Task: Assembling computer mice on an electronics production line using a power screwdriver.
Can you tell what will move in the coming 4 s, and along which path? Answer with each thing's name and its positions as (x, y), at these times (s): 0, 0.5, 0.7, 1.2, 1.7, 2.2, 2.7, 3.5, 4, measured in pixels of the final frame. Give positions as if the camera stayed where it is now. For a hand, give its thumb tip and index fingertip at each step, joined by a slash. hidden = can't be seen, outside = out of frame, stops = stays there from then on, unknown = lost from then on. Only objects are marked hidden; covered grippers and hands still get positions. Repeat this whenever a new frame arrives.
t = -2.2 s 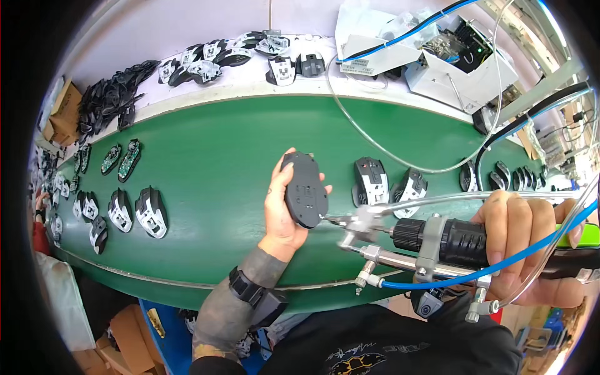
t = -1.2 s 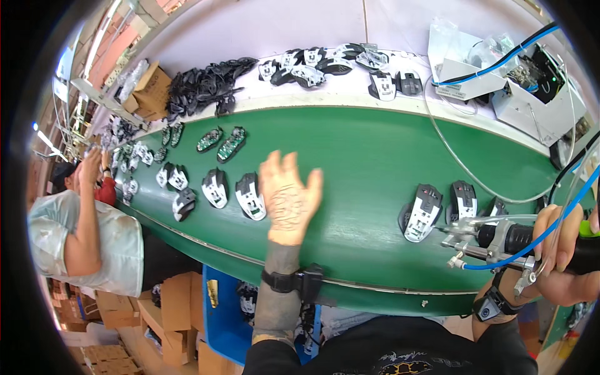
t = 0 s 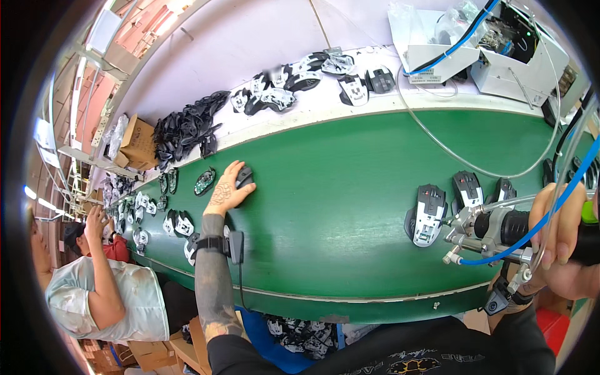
power screwdriver with blue hose: (511, 227) (533, 227) (542, 223) (532, 220) (535, 228) (533, 214) (533, 212) (532, 233) (535, 221)
black and white computer mouse: (242, 176) (313, 194) (369, 207) (407, 228) (413, 234) (395, 219) (399, 222) (372, 196) (385, 200)
left hand: (252, 187)/(243, 163) (325, 205)/(320, 178) (368, 179)/(370, 163) (399, 217)/(407, 182) (410, 226)/(416, 186) (385, 207)/(390, 172) (391, 216)/(397, 172) (415, 219)/(415, 212) (395, 213)/(388, 184)

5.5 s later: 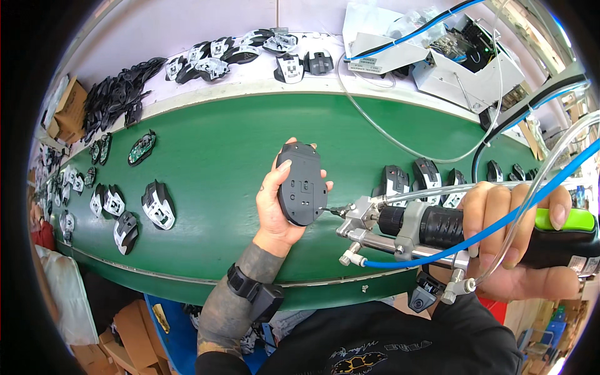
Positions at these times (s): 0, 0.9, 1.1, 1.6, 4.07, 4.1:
power screwdriver with blue hose: (442, 226) (436, 230) (459, 229) (450, 225) (487, 215) (477, 211)
black and white computer mouse: (301, 184) (300, 184) (296, 179) (305, 181) (353, 148) (353, 148)
black and white computer mouse: (158, 204) (158, 204) (158, 204) (158, 204) (142, 189) (143, 192)
left hand: (286, 164)/(298, 140) (279, 170)/(292, 145) (281, 162)/(291, 143) (278, 162)/(298, 142) (180, 184)/(150, 174) (179, 185)/(151, 173)
right hand: (567, 297)/(561, 203) (571, 300)/(566, 201) (580, 297)/(579, 203) (581, 292)/(575, 194) unknown

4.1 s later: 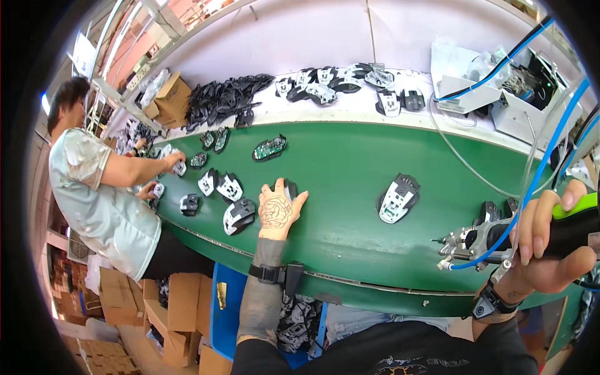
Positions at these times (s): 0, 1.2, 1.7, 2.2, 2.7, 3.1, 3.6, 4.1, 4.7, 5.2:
power screwdriver with blue hose: (502, 236) (534, 217) (536, 239) (528, 220) (531, 222) (532, 217) (532, 210) (532, 211) (513, 233) (503, 233)
black and white computer mouse: (288, 192) (311, 159) (404, 202) (417, 213) (418, 216) (408, 203) (413, 204) (415, 207) (394, 190) (396, 192)
left hand: (303, 192)/(278, 177) (317, 170)/(306, 143) (403, 177)/(408, 175) (413, 202)/(427, 186) (419, 207)/(433, 189) (407, 192)/(413, 175) (406, 196)/(419, 174) (408, 200)/(425, 175) (385, 177)/(395, 157) (384, 180)/(397, 157)
right hand: (592, 269)/(564, 190) (584, 246)/(555, 162) unknown

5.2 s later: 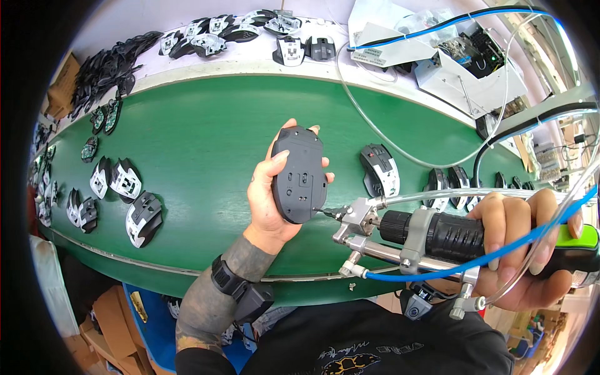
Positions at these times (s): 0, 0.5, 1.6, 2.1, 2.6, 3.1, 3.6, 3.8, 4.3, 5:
power screwdriver with blue hose: (456, 236) (474, 249) (450, 252) (464, 268) (458, 204) (465, 204) (472, 211) (475, 211) (474, 224) (488, 237)
black and white computer mouse: (299, 174) (298, 173) (298, 152) (313, 168) stops
black and white computer mouse: (100, 177) (100, 177) (100, 177) (91, 160) (84, 146) (89, 151) (82, 168) (86, 160) (88, 156) (88, 169)
black and white computer mouse: (126, 180) (126, 180) (126, 180) (126, 180) (126, 180) (126, 180) (126, 180) (126, 180) (126, 180) (110, 111)
left hand: (282, 153)/(297, 121) (288, 150)/(293, 126) (308, 171)/(299, 138) (117, 151)/(99, 151) (89, 156)/(84, 126) (93, 168)/(91, 138) (95, 167)/(84, 144) (99, 159)/(86, 143) (100, 147)/(90, 140) (122, 117)/(109, 102)
right hand: (564, 298)/(575, 230) (567, 314)/(579, 255) (576, 274)/(583, 210) (570, 266)/(574, 195) (562, 235)/(560, 174) (575, 236)/(571, 168) (574, 251)/(578, 183) (574, 250)/(578, 177) (579, 265)/(586, 193) (573, 254)/(581, 188)

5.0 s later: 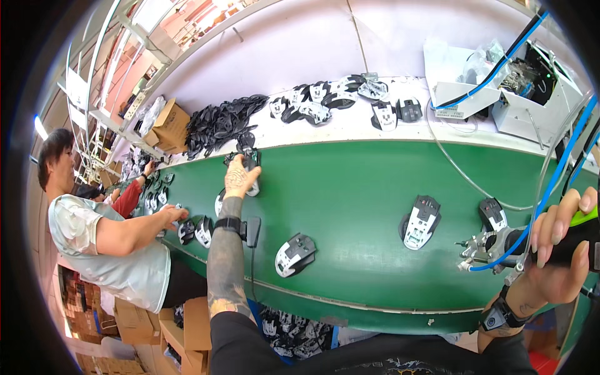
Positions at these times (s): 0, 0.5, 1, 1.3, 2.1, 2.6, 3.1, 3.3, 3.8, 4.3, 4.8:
power screwdriver with blue hose: (520, 245) (510, 234) (519, 247) (522, 245) (525, 239) (538, 247) (535, 258) (537, 250) (514, 241) (525, 245) (520, 240)
black and white computer mouse: (251, 163) (266, 164) (295, 175) (280, 183) stops
black and white computer mouse: (295, 255) (295, 255) (295, 255) (295, 255) (247, 176) (266, 179) (356, 193) (397, 226) (413, 244) (407, 240) (405, 240)
left hand: (259, 169)/(244, 155) (273, 168)/(263, 154) (286, 164)/(278, 153) (293, 208)/(282, 197) (254, 160)/(241, 161) (278, 171)/(269, 160) (356, 185)/(348, 160) (380, 210)/(397, 182) (406, 235)/(420, 205) (402, 227)/(408, 202) (391, 228)/(406, 197)
right hand: (588, 244)/(589, 188) (584, 244)/(581, 183) (582, 254)/(580, 199) (588, 245)/(588, 188) (580, 242)/(578, 193) (582, 244)/(580, 190) unknown

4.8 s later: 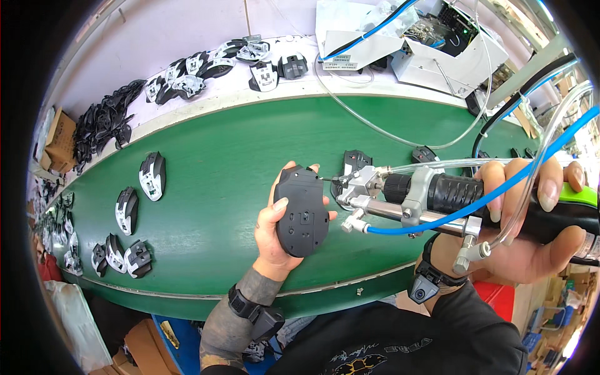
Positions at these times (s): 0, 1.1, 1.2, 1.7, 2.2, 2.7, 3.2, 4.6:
power screwdriver with blue hose: (456, 192) (432, 235) (420, 238) (426, 241) (424, 258) (431, 251) (461, 244) (476, 208)
black and white computer mouse: (152, 175) (152, 175) (152, 175) (152, 175) (152, 175) (152, 175) (152, 175) (296, 226)
black and white computer mouse: (301, 212) (266, 192) (264, 195) (261, 198) (274, 202) (256, 183) (288, 169) (288, 169)
left hand: (280, 202)/(292, 162) (244, 180)/(250, 148) (245, 182)/(251, 148) (247, 181)/(254, 152) (266, 183)/(275, 155) (298, 185)/(282, 153) (205, 155)/(183, 138) (287, 206)/(307, 171)
right hand: (577, 255)/(579, 174) (563, 309)/(584, 205) (560, 309)/(577, 202) (570, 312)/(583, 206) (564, 328)/(560, 259) unknown

